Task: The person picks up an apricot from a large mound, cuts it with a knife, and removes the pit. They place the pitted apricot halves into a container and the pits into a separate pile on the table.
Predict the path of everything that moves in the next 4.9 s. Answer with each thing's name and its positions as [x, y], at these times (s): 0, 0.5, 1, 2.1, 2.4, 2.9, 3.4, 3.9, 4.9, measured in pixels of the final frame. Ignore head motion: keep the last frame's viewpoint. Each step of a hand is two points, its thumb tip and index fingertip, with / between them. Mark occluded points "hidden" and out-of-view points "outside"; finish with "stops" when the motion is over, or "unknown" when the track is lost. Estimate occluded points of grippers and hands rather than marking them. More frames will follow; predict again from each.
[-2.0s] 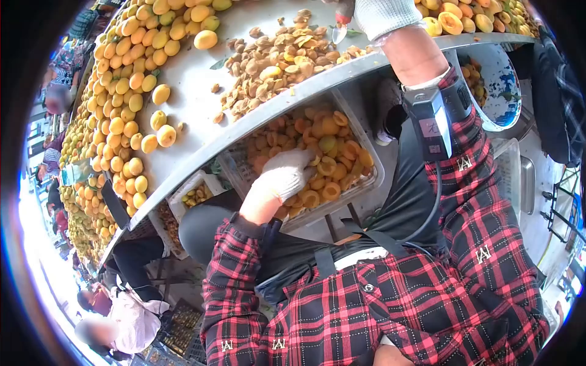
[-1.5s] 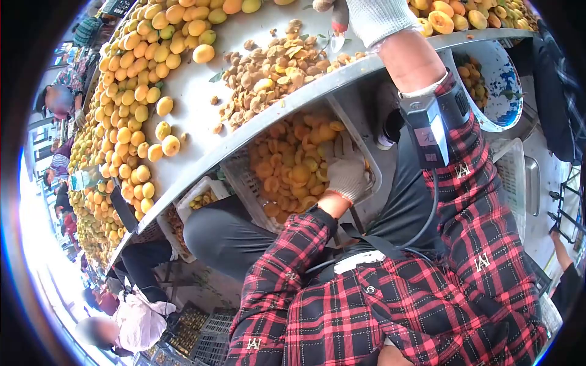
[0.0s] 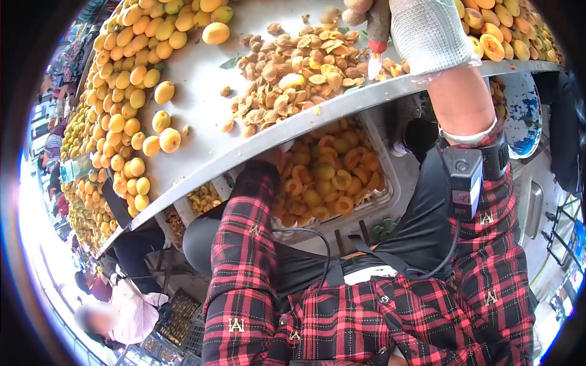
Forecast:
curved knife with red-tipped handle: [378, 32] [386, 37] [382, 30] outside outside [230, 37] [219, 75] [220, 83] [233, 85]
yellow-orange apricot: [216, 33] [216, 33] [216, 33] [212, 32] [218, 29] [181, 91] [195, 92] [204, 94] [217, 88]
right hand: outside outside outside outside outside [248, 45]/[251, 76] [229, 99]/[234, 103] [233, 111]/[240, 103] [235, 110]/[238, 89]

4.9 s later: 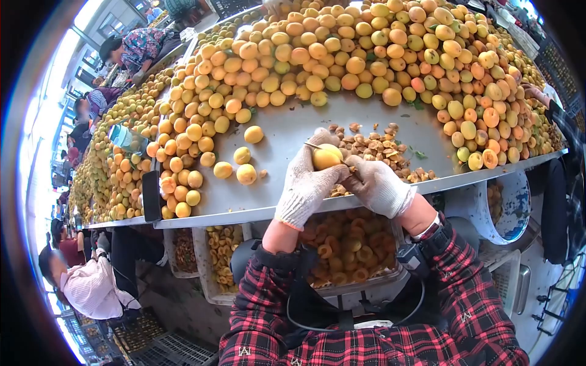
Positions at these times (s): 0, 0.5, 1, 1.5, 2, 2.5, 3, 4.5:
curved knife with red-tipped handle: [341, 160] [340, 158] [338, 160] [364, 145] [364, 134] [352, 142] [371, 140] [370, 148]
yellow-orange apricot: [327, 157] [328, 153] [324, 151] [348, 162] [350, 158] [336, 160] [321, 162] hidden
left hand: [341, 165]/[334, 142] [340, 158]/[336, 138] [342, 156]/[335, 135] [365, 178]/[344, 127] [356, 167]/[346, 132] [334, 151]/[334, 138] [288, 140]/[326, 134] [250, 173]/[236, 161]
right hand: [339, 176]/[341, 164] [340, 177]/[345, 167] [341, 171]/[339, 190] [363, 147]/[356, 156] [355, 136]/[343, 141] [333, 152]/[334, 154] [374, 142]/[346, 146] [365, 154]/[357, 165]

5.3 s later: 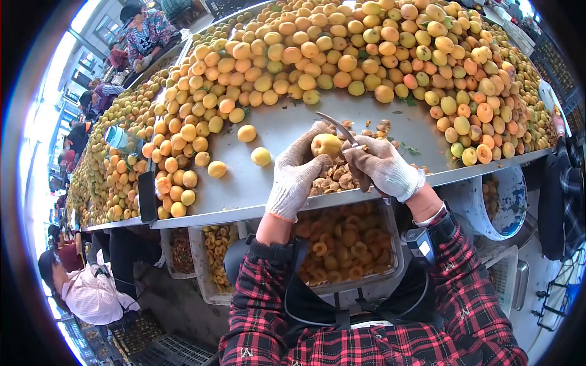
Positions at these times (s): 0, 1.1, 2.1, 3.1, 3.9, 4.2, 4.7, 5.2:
curved knife with red-tipped handle: [353, 144] [332, 156] [339, 166] [321, 160] [357, 144] [362, 145] [410, 109] [413, 109]
yellow-orange apricot: [326, 146] [315, 150] [316, 149] [312, 151] [330, 160] [318, 155] [336, 179] [352, 188]
left hand: [329, 159]/[323, 129] [331, 159]/[325, 133] [325, 162]/[321, 136] [325, 154]/[318, 127] [339, 176]/[320, 124] [309, 150]/[304, 119] [328, 151]/[343, 138] [345, 156]/[355, 143]
right hand: [349, 150]/[341, 153] [327, 172]/[329, 158] [326, 173]/[329, 153] [308, 175]/[315, 190] [356, 143]/[338, 159] [359, 155]/[337, 157] [407, 95]/[383, 98] [399, 90]/[381, 96]

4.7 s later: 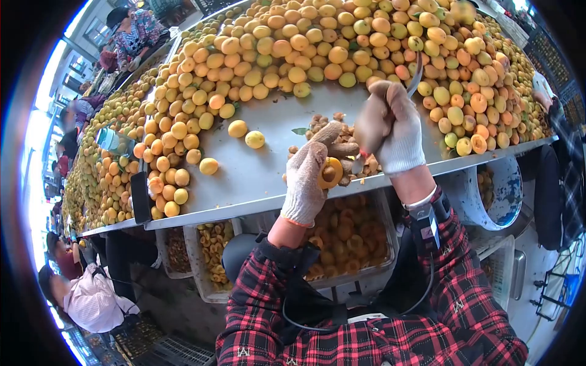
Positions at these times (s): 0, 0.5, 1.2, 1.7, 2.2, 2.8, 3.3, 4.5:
curved knife with red-tipped handle: [403, 99] [406, 99] [381, 104] [382, 113] [320, 153] [356, 111] [347, 115] [321, 139]
yellow-orange apricot: [329, 172] [344, 181] [342, 185] [347, 192] [318, 164] [335, 201] hidden hidden
greenish-yellow apricot: [255, 139] [255, 139] [255, 139] [255, 139] [255, 139] [255, 139] [270, 138] [309, 131]
left hand: [320, 143]/[335, 129] [338, 148]/[348, 134] [333, 153]/[343, 148] [356, 174]/[358, 161] [306, 134]/[319, 127] [336, 177]/[339, 153] [274, 146]/[267, 125] [307, 132]/[322, 127]
right hand: [400, 84]/[375, 88] [391, 80]/[373, 86] [358, 97]/[346, 107] [354, 117]/[345, 134] [320, 167]/[317, 146] [351, 121]/[357, 107] [341, 127]/[338, 126] [321, 155]/[321, 138]

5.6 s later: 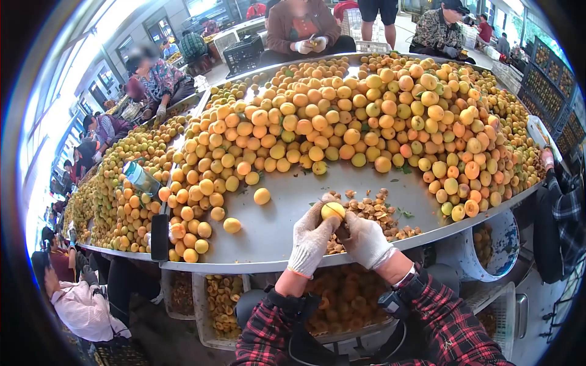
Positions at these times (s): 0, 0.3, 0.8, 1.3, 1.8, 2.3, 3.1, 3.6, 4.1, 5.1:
curved knife with red-tipped handle: [341, 219] [330, 218] [352, 208] [361, 214] [369, 200] [359, 214] [360, 214] [364, 241] [391, 201] [360, 197]
greenish-yellow apricot: [332, 212] [327, 217] [330, 219] [323, 215] [323, 212] [341, 227] [344, 223] [351, 217] [352, 213] hidden
yellow-orange apricot: [232, 225] [232, 225] [232, 225] [232, 225] [232, 225] [232, 225] [232, 225] [232, 225] [232, 225] [253, 219]
left hand: [336, 216]/[336, 205] [332, 220]/[331, 203] [339, 228]/[328, 198] [317, 210]/[323, 193] [314, 205]/[324, 191] [337, 219]/[343, 204] [341, 219]/[343, 203] [332, 213]/[329, 194] [353, 219]/[359, 209] [258, 222]/[250, 209]
right hand: [336, 229]/[342, 219] [327, 234]/[327, 232] [349, 217]/[345, 222] [351, 215]/[346, 225] [357, 206]/[356, 208] [349, 215]/[345, 233] [346, 209]/[342, 226] [354, 255]/[349, 251] [375, 204]/[369, 209] [357, 200]/[350, 191]

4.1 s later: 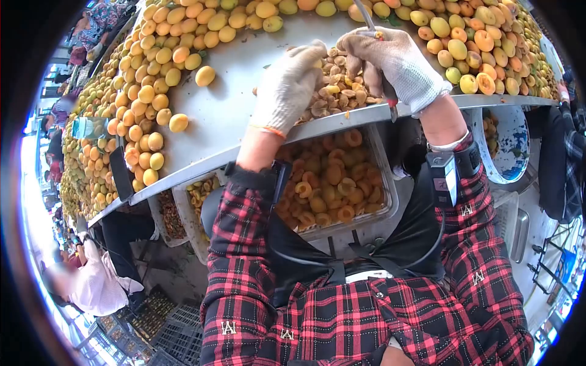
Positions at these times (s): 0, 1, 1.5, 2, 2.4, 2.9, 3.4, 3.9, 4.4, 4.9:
curved knife with red-tipped handle: [375, 38] [324, 37] [281, 63] [285, 72] [286, 61] [291, 67] [295, 65] [296, 70] [284, 73] [315, 55]
yellow-orange apricot: [179, 123] [197, 107] [248, 63] [264, 72] [265, 63] [268, 61] [271, 57] [271, 55] [265, 58] [291, 74]
left hand: [321, 73]/[328, 58] [203, 108]/[193, 97] [242, 58]/[254, 39] [271, 68]/[271, 50] [263, 62]/[284, 45] [288, 74]/[287, 44] [267, 59]/[285, 45] [285, 67]/[280, 37] [284, 65]/[272, 35] [310, 92]/[295, 46]
right hand: [349, 41]/[341, 52] [318, 40]/[309, 33] [281, 78]/[275, 86] [270, 90]/[273, 101] [282, 89]/[287, 80] [285, 94]/[288, 80] [284, 89]/[289, 71] [288, 86]/[292, 65] [271, 105]/[274, 106] [301, 58]/[304, 75]

